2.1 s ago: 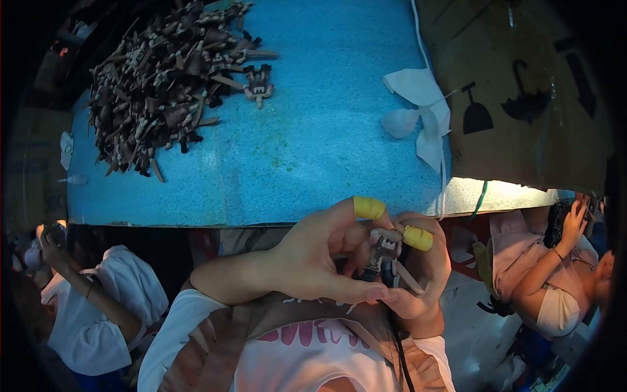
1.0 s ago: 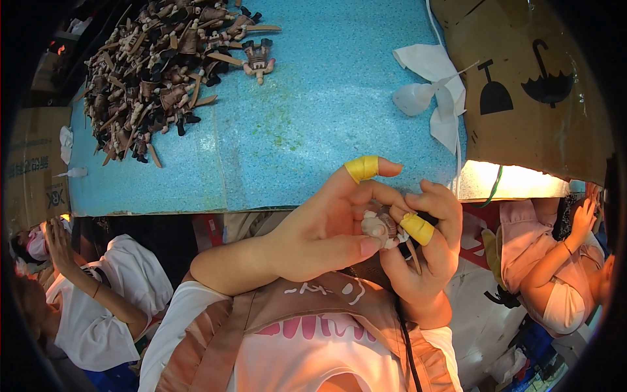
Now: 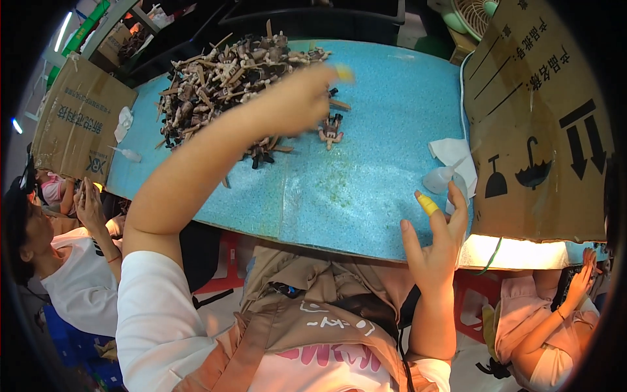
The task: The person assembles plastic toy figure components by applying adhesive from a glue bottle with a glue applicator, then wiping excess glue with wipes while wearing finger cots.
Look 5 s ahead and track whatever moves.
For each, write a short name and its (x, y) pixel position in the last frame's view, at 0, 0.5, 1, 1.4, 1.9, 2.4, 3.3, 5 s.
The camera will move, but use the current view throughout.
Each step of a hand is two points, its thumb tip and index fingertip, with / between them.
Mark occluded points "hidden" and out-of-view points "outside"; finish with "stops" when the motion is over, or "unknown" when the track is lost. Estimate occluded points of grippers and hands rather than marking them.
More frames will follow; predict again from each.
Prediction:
brown toy figure with sword: (331, 130) (367, 169) (398, 234) (396, 245) (400, 246) (399, 247) (396, 245) (390, 232)
translucent glue bottle with thin nozzle: (439, 179) (453, 198) (451, 294) (427, 332) (428, 325) (427, 324) (436, 325) (442, 228)
left hand: (324, 101)/(346, 78) (381, 188)/(369, 159) (400, 248)/(411, 231) (392, 268)/(407, 239) (394, 267)/(409, 241) (394, 268)/(409, 242) (393, 265)/(406, 241) (390, 253)/(396, 222)
right hand: (411, 223)/(423, 201) (426, 204)/(429, 188) (443, 309)/(474, 274) (420, 356)/(442, 338) (431, 350)/(444, 335) (431, 350)/(438, 335) (441, 348)/(447, 336) (431, 237)/(449, 219)

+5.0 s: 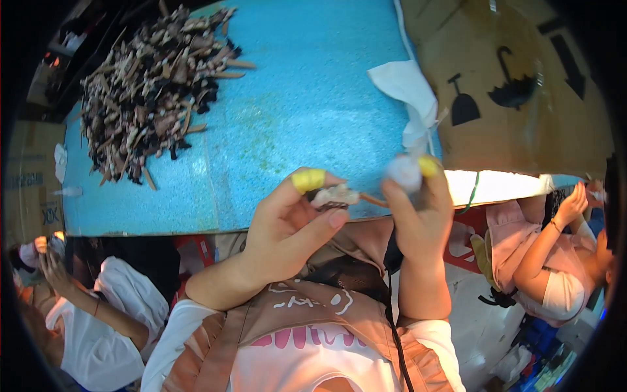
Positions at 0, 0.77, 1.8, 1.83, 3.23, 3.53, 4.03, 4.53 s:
brown toy figure with sword: (334, 199) (323, 188) (383, 246) (379, 244) (367, 238) (368, 243) (370, 242) (375, 237)
translucent glue bottle with thin nozzle: (405, 173) (382, 136) stops
small beige toy collar piece: hidden hidden (413, 249) (409, 248) hidden hidden hidden (392, 225)
left hand: (343, 221)/(343, 180) (321, 198)/(322, 175) (374, 260)/(389, 232) (373, 261)/(388, 233) (356, 259)/(371, 224) (356, 255)/(371, 225) (357, 253)/(373, 222) (371, 258)/(377, 207)
right hand: (394, 186)/(412, 161) (481, 141)/(487, 136) (404, 263)/(425, 245) (401, 265)/(422, 247) (375, 264)/(394, 247) (378, 250)/(389, 241) (382, 246)/(391, 241) (393, 242)/(400, 219)

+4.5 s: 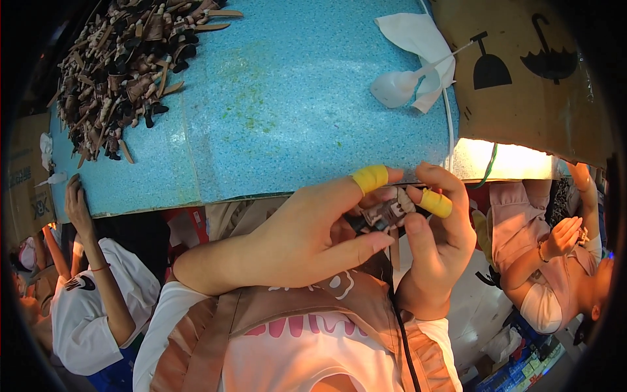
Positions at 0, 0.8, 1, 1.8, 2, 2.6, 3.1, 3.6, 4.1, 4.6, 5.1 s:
brown toy figure with sword: (382, 212) (391, 217) (393, 228) (395, 227) (394, 230) (387, 238) (395, 225) (370, 228) (358, 228) hidden hidden
translucent glue bottle with thin nozzle: (394, 88) (394, 88) (394, 88) (394, 88) (394, 88) (394, 88) (394, 88) (394, 88) (394, 88) (394, 88) (404, 98)
small beige toy collar piece: (404, 199) (400, 192) (400, 205) (401, 203) (401, 207) (394, 215) (408, 214) (359, 225) (346, 229) hidden hidden
left hand: (376, 237)/(387, 176) (380, 264)/(390, 176) (377, 282)/(390, 191) (375, 282)/(394, 190) (379, 284)/(397, 191) (362, 297)/(391, 201) (363, 272)/(397, 180) (359, 246)/(383, 168) (348, 252)/(367, 156) unknown
right hand: (403, 219)/(414, 193) (368, 270)/(405, 184) (371, 276)/(406, 197) (371, 282)/(409, 195) (374, 288)/(411, 196) (360, 295)/(394, 205) (377, 259)/(397, 192) (368, 233)/(381, 213) (358, 239)/(373, 215) (359, 142)/(377, 96) (372, 130)/(379, 103)

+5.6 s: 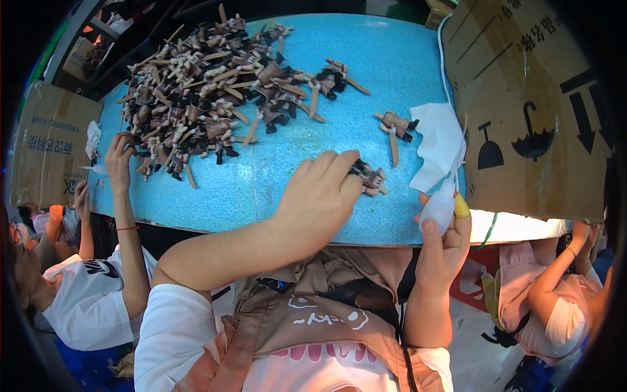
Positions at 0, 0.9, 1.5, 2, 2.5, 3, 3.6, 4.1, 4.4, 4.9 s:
translucent glue bottle with thin nozzle: (438, 211) (439, 323) (417, 322) (416, 321) (425, 320) (431, 320) (432, 322) (431, 320) (445, 313) (410, 183)
brown toy figure with sword: (366, 178) (385, 231) (387, 234) (386, 236) (388, 237) (383, 232) (381, 229) (383, 230) (374, 224) (343, 206)
left hand: (350, 201)/(352, 185) (385, 258)/(398, 221) (379, 256)/(394, 223) (379, 258)/(395, 224) (382, 257)/(396, 224) (379, 255)/(393, 222) (378, 253)/(388, 215) (381, 256)/(390, 215) (377, 249)/(384, 209) (345, 223)/(343, 190)
right hand: (428, 221)/(451, 188) (434, 349)/(459, 323) (418, 344)/(435, 333) (417, 345)/(433, 335) (427, 342)/(442, 332) (435, 347)/(442, 333) (435, 347)/(440, 334) (433, 347)/(442, 333) (454, 334)/(475, 302) (402, 195)/(424, 176)

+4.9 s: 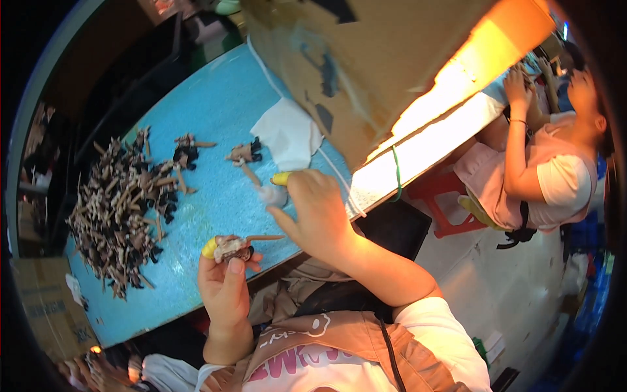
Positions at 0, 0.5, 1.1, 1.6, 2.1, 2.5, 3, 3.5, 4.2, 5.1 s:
brown toy figure with sword: (232, 249) (241, 250) (294, 260) (296, 268) (302, 264) (298, 262) (304, 269) (300, 271) (305, 276) (297, 267)
small beige toy collar piece: hidden hidden (347, 245) (316, 258) (319, 256) (311, 256) (319, 265) (318, 276) hidden hidden
left hand: (239, 262)/(228, 236) (244, 263)/(236, 238) (303, 273)/(295, 241) (302, 285)/(293, 253) (302, 280)/(294, 247) (300, 278)/(292, 248) (299, 282)/(294, 254) (296, 292)/(296, 255) (302, 291)/(302, 260) (290, 275)/(294, 247)
right hand: (282, 206)/(283, 181) (350, 98)/(344, 95) (356, 255)/(350, 240) (313, 271)/(320, 255) (314, 269)/(326, 249) (309, 271)/(317, 256) (313, 281)/(324, 257) (313, 277)/(317, 271) (321, 277)/(321, 266) (316, 280)/(314, 262)

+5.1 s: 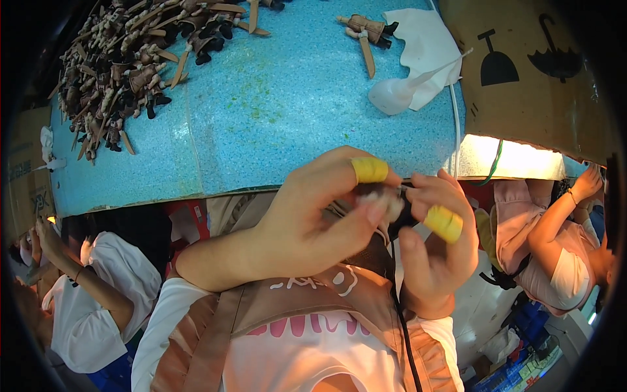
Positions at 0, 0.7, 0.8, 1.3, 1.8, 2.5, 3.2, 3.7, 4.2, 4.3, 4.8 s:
brown toy figure with sword: (382, 204) (387, 218) (385, 208) (387, 223) (390, 226) (396, 213) (395, 231) (387, 218) (382, 223) (384, 222) (384, 229)
small beige toy collar piece: hidden (403, 204) (400, 191) (404, 202) (407, 209) (408, 188) (407, 210) (395, 196) (390, 202) stops
left hand: (373, 211)/(391, 176) (384, 250)/(404, 183) (389, 246)/(405, 178) (386, 259)/(396, 168) (386, 256)/(404, 176) (394, 260)/(410, 173) (384, 290)/(404, 196) (393, 270)/(394, 183) (387, 264)/(380, 189) unknown
right hand: (390, 230)/(410, 210) (402, 224)/(416, 199) (380, 242)/(415, 191) (393, 276)/(418, 195) (404, 229)/(413, 198) (374, 258)/(419, 183) (372, 283)/(412, 195) (369, 268)/(409, 191) (366, 276)/(403, 198) stops

